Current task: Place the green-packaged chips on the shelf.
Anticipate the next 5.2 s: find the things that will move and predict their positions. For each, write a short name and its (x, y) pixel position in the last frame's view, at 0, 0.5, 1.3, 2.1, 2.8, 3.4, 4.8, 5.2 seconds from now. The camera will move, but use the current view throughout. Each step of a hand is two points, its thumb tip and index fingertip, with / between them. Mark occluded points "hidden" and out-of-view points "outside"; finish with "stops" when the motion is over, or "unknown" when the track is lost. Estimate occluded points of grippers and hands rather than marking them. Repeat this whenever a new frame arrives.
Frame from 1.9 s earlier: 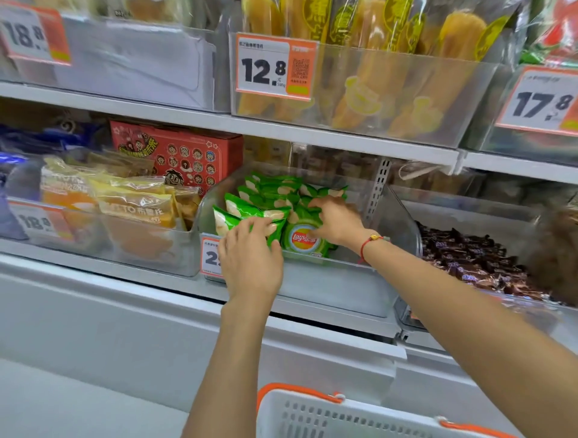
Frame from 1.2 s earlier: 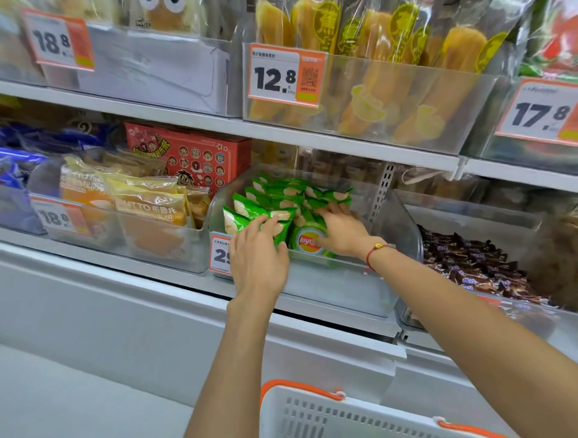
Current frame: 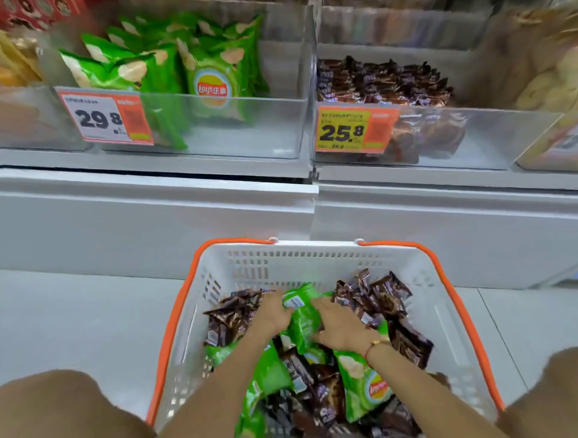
green Lay's chip bag: (303, 316) (305, 308) (327, 222) outside (193, 84) stops
green Lay's chip bag: (260, 370) (260, 370) (260, 370) hidden hidden hidden (269, 260) (253, 92)
left hand: (292, 309)/(283, 301) (296, 280)/(288, 288) (316, 207)/(305, 211) (147, 9)/(168, 37) (141, 80)/(136, 54) (123, 61)/(115, 34) (262, 231)/(258, 264) (189, 38)/(219, 109)
right hand: (308, 333)/(309, 298) (304, 335)/(305, 305) (324, 190)/(316, 202) (243, 27)/outside (215, 91)/(196, 42) (218, 76)/(203, 37) (290, 274)/(280, 249) (264, 86)/(268, 66)

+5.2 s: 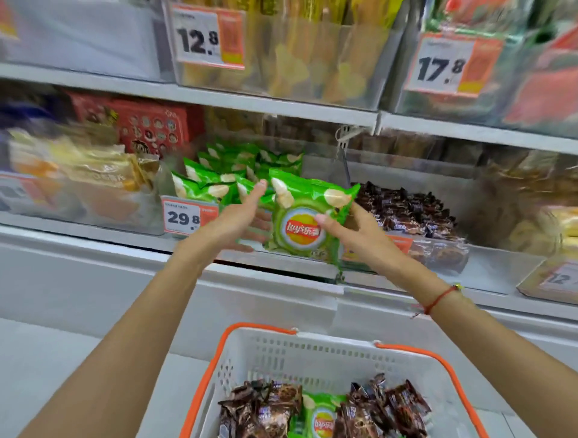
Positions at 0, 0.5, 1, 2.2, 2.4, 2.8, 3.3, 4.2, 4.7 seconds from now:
green Lay's chip bag: (306, 221) (270, 173) (261, 192) (261, 216) (266, 213) (257, 210) stops
green Lay's chip bag: outside outside outside outside outside outside outside (369, 399) (326, 243)
left hand: (265, 181)/(274, 223) (256, 172)/(246, 161) (248, 180)/(247, 157) (236, 193)/(252, 184) (243, 197)/(256, 179) (313, 260)/(318, 248) outside (352, 356)/(348, 358) (300, 215)/(310, 208)
right hand: (314, 218)/(315, 201) (274, 166)/(285, 152) (270, 190)/(296, 135) (274, 200)/(255, 195) (280, 202)/(267, 190) (354, 307)/(343, 308) outside/(379, 436) (377, 364)/(366, 365) (319, 244)/(324, 203)

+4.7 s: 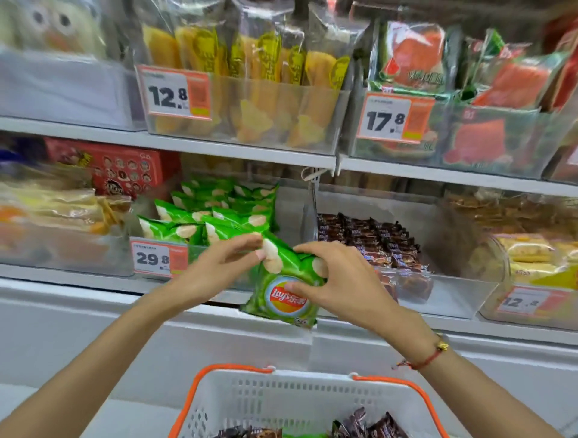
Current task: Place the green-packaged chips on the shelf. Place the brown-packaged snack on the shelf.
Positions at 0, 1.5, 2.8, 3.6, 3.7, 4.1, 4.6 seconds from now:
green Lay's chip bag: (284, 284) (277, 195) (287, 213) stops
brown cookie packet: hidden hidden hidden outside outside (344, 421) (378, 314)
left hand: (265, 254)/(275, 247) (242, 212)/(242, 209) (271, 233)/(269, 238) outside outside (337, 414)/(338, 417) (367, 301)/(367, 305)
right hand: (282, 283)/(288, 242) (288, 201)/(284, 185) (302, 250)/(297, 239) outside/(337, 423) outside/(339, 433) (348, 435)/(348, 391) (383, 312)/(381, 288)

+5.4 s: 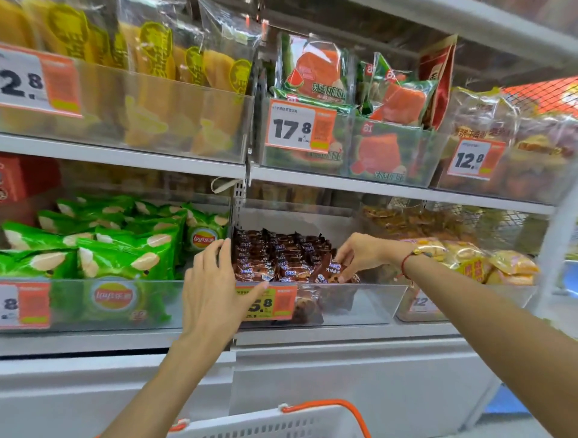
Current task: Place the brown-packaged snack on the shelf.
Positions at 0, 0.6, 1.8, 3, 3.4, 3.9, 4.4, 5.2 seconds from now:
brown cookie packet: (331, 274) (334, 289) (339, 293) hidden hidden hidden hidden hidden
brown cookie packet: hidden hidden outside (336, 296) (355, 247) (343, 294) (341, 294) (332, 293)
left hand: (267, 281)/(226, 238) (268, 278)/(226, 237) outside (329, 292)/(330, 281) (355, 248)/(347, 227) (340, 277)/(338, 279) (337, 284)/(334, 286) (324, 291)/(325, 270)
right hand: (335, 280)/(334, 270) (334, 281)/(326, 271) outside (354, 280)/(346, 281) (372, 251)/(372, 238) (355, 259)/(355, 276) (351, 280)/(355, 284) (345, 291)/(349, 293)

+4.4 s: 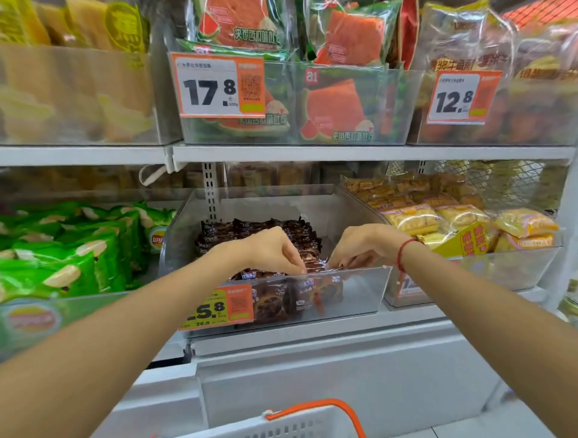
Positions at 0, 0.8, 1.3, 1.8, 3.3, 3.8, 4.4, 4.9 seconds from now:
brown cookie packet: hidden hidden hidden hidden (291, 354) (313, 276) (324, 200) (320, 225)
left hand: (306, 274)/(304, 277) (294, 284)/(298, 258) (292, 262)/(298, 248) (269, 430)/(277, 428) (299, 365)/(295, 353) (319, 269)/(309, 260) (323, 201)/(318, 195) (317, 224)/(316, 211)
right hand: (327, 267)/(334, 270) (320, 281)/(325, 283) (325, 263)/(320, 245) outside (300, 335)/(299, 331) (324, 262)/(318, 240) (372, 237)/(367, 217) (372, 241)/(369, 217)

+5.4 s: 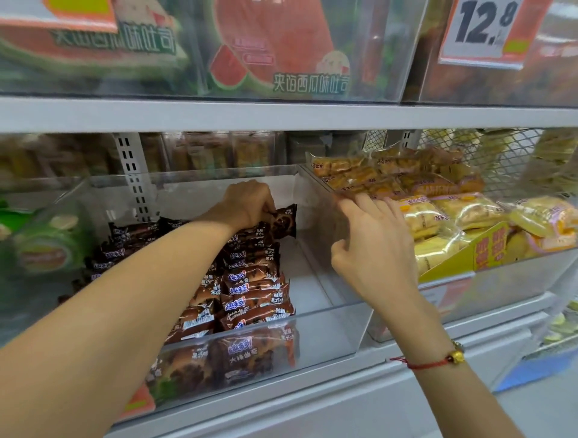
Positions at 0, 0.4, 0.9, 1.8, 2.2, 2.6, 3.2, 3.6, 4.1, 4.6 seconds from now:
brown cookie packet: hidden hidden hidden outside outside outside (279, 197) (279, 213) (281, 222) (284, 227)
left hand: (273, 215)/(275, 208) (265, 210)/(272, 197) outside outside outside (275, 425)/(277, 423) (276, 201)/(268, 199) (278, 215)/(273, 209) (274, 214)/(280, 204) (277, 221)/(287, 210)
right hand: (347, 250)/(344, 216) (339, 248)/(337, 209) outside outside outside (305, 412)/(309, 386) (347, 240)/(346, 225) (346, 223)/(342, 202) (344, 223)/(338, 198) (342, 223)/(336, 196)

